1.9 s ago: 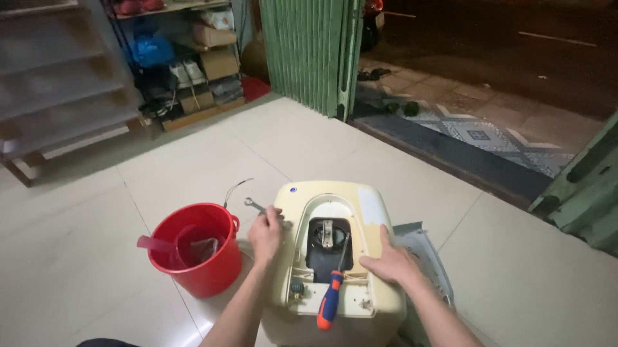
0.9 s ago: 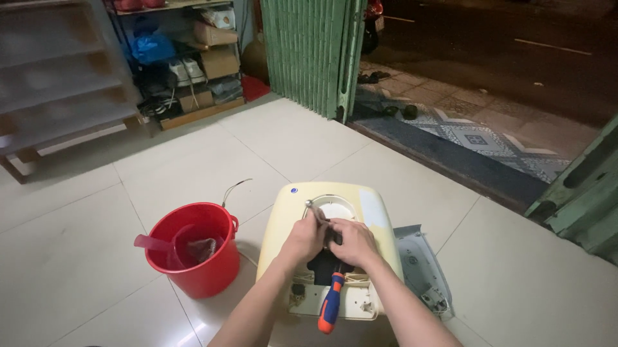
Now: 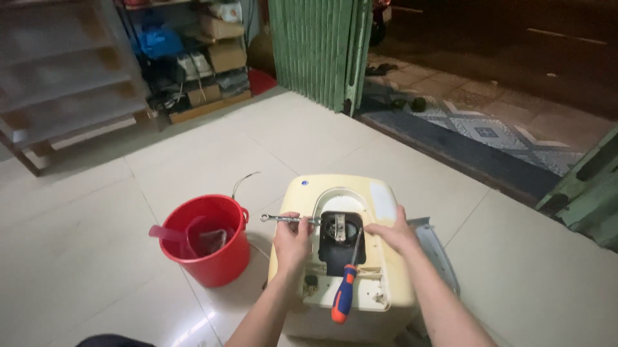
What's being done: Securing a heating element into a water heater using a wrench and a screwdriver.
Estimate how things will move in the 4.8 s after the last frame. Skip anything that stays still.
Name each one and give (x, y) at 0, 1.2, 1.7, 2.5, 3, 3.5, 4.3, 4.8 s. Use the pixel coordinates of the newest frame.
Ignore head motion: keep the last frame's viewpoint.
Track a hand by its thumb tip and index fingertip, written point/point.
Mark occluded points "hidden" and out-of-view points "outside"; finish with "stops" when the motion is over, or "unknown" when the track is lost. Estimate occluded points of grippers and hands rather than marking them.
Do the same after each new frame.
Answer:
silver combination wrench: (291, 220) (316, 208) (321, 214) (310, 209) (319, 212) (330, 224) (317, 214) (317, 214)
left hand: (305, 221)/(300, 218) (324, 216)/(322, 212) (328, 224)/(328, 221) (318, 213)/(316, 211) (326, 222)/(325, 220) (334, 224)/(333, 226) (326, 221)/(324, 219) (325, 220)/(324, 219)
right hand: (365, 228)/(389, 202) (345, 246)/(343, 216) (340, 241)/(339, 226) (335, 233)/(337, 231) (338, 237)/(338, 226) (341, 241)/(338, 228) (342, 234)/(340, 229) (341, 235)/(338, 228)

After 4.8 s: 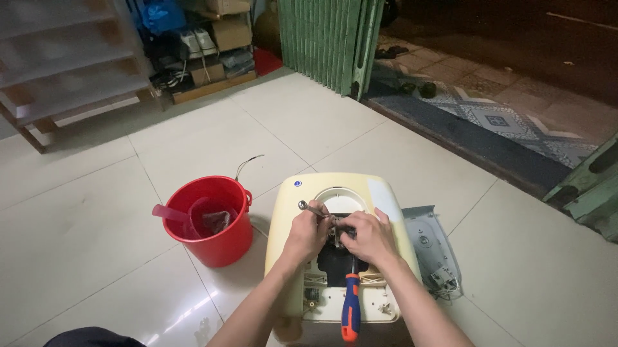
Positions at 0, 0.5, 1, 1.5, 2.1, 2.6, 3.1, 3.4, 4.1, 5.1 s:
right hand: (343, 235)/(340, 226) (344, 234)/(341, 225) (343, 235)/(340, 227) (438, 245)/(472, 192) (459, 315)/(489, 284) (435, 193)/(453, 156) (347, 246)/(342, 237) (342, 240)/(340, 231) (349, 234)/(346, 220) (350, 234)/(355, 227)

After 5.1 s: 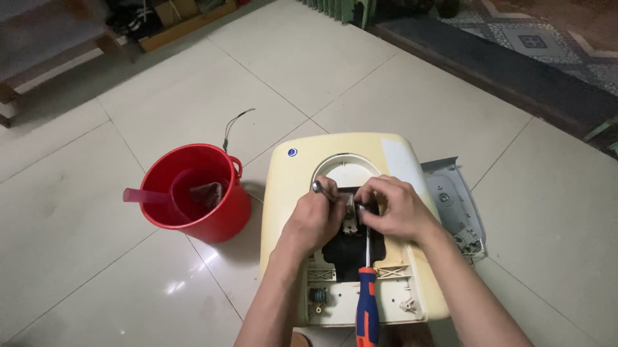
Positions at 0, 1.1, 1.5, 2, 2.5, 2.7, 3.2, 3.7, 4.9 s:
silver combination wrench: (328, 196) (298, 189) (287, 190) (294, 189) (296, 190) (296, 191) (297, 192) (306, 195) (306, 195)
left hand: (341, 198)/(334, 195) (318, 194)/(315, 190) (308, 188)/(302, 187) (311, 189)/(305, 189) (313, 191)/(308, 191) (313, 191)/(309, 191) (314, 192)/(311, 193) (323, 200)/(320, 199) (324, 199)/(321, 198)
right hand: (360, 214)/(366, 205) (384, 202)/(400, 176) (348, 221)/(349, 211) (340, 245)/(339, 209) (338, 242)/(338, 206) (343, 230)/(341, 204) (348, 221)/(346, 208) (348, 226)/(346, 207) (352, 222)/(347, 201)

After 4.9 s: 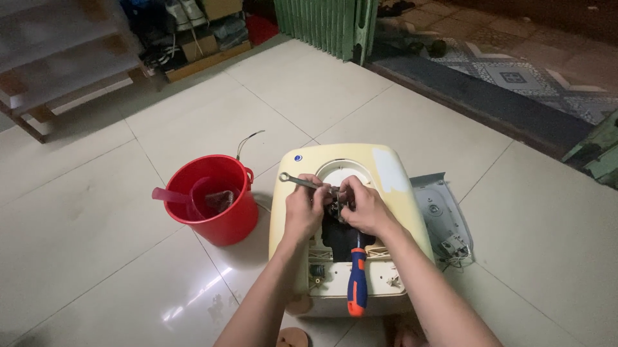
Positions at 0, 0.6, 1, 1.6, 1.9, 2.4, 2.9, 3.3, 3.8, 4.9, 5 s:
silver combination wrench: (309, 184) (310, 185) (324, 191) (332, 196) (328, 196) (322, 192) (323, 191) (327, 196) (332, 200) (317, 190) (317, 190)
left hand: (324, 188)/(321, 187) (323, 189)/(321, 188) (336, 199)/(335, 198) (339, 199)/(340, 205) (336, 203)/(337, 208) (333, 199)/(333, 197) (334, 198)/(333, 196) (338, 199)/(335, 199) (340, 201)/(336, 202) (326, 197)/(326, 194) (327, 197)/(327, 194)

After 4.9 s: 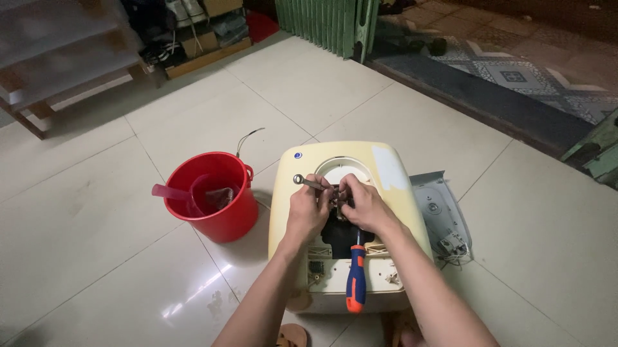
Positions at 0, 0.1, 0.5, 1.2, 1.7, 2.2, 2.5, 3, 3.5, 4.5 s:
silver combination wrench: (317, 186) (317, 186) (323, 188) (327, 192) (329, 192) (310, 184) (313, 185) (304, 174) (299, 155) (264, 180)
left hand: (326, 192)/(326, 189) (327, 193)/(327, 190) (333, 196)/(332, 193) (338, 196)/(336, 196) (338, 198)/(337, 201) (320, 189)/(320, 186) (323, 191)/(323, 188) (314, 174)/(311, 173) (311, 154)/(308, 155) (268, 170)/(269, 173)
right hand: (346, 208)/(342, 193) (346, 207)/(342, 194) (347, 210)/(343, 192) (347, 211)/(341, 193) (345, 212)/(341, 194) (345, 208)/(342, 193) (345, 207)/(342, 196) (365, 183)/(364, 172) (362, 174)/(361, 169) (545, 148)/(545, 139)

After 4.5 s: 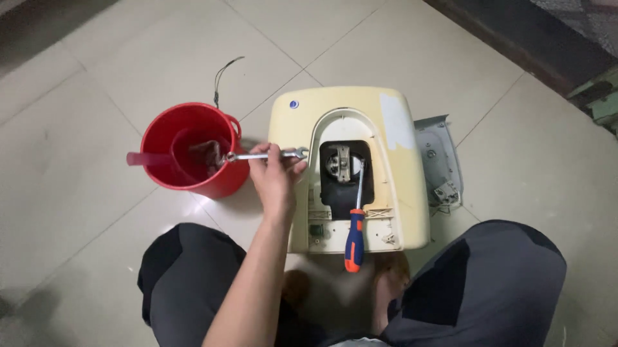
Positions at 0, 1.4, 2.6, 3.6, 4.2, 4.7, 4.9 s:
silver combination wrench: (266, 155) (322, 158) (296, 143) (327, 157) (340, 155) (305, 149) (281, 142)
left hand: (269, 145)/(269, 145) (331, 153)/(329, 154) (307, 141)/(304, 142) (335, 155)/(335, 156) (331, 168)/(342, 158) (329, 150)/(328, 149) (297, 141)/(289, 142)
right hand: (569, 157)/(571, 145) (351, 173)/(347, 148) (347, 169)/(345, 158) (368, 146)/(365, 140) (355, 158)/(357, 151) (352, 169)/(349, 156) (350, 171)/(343, 157)

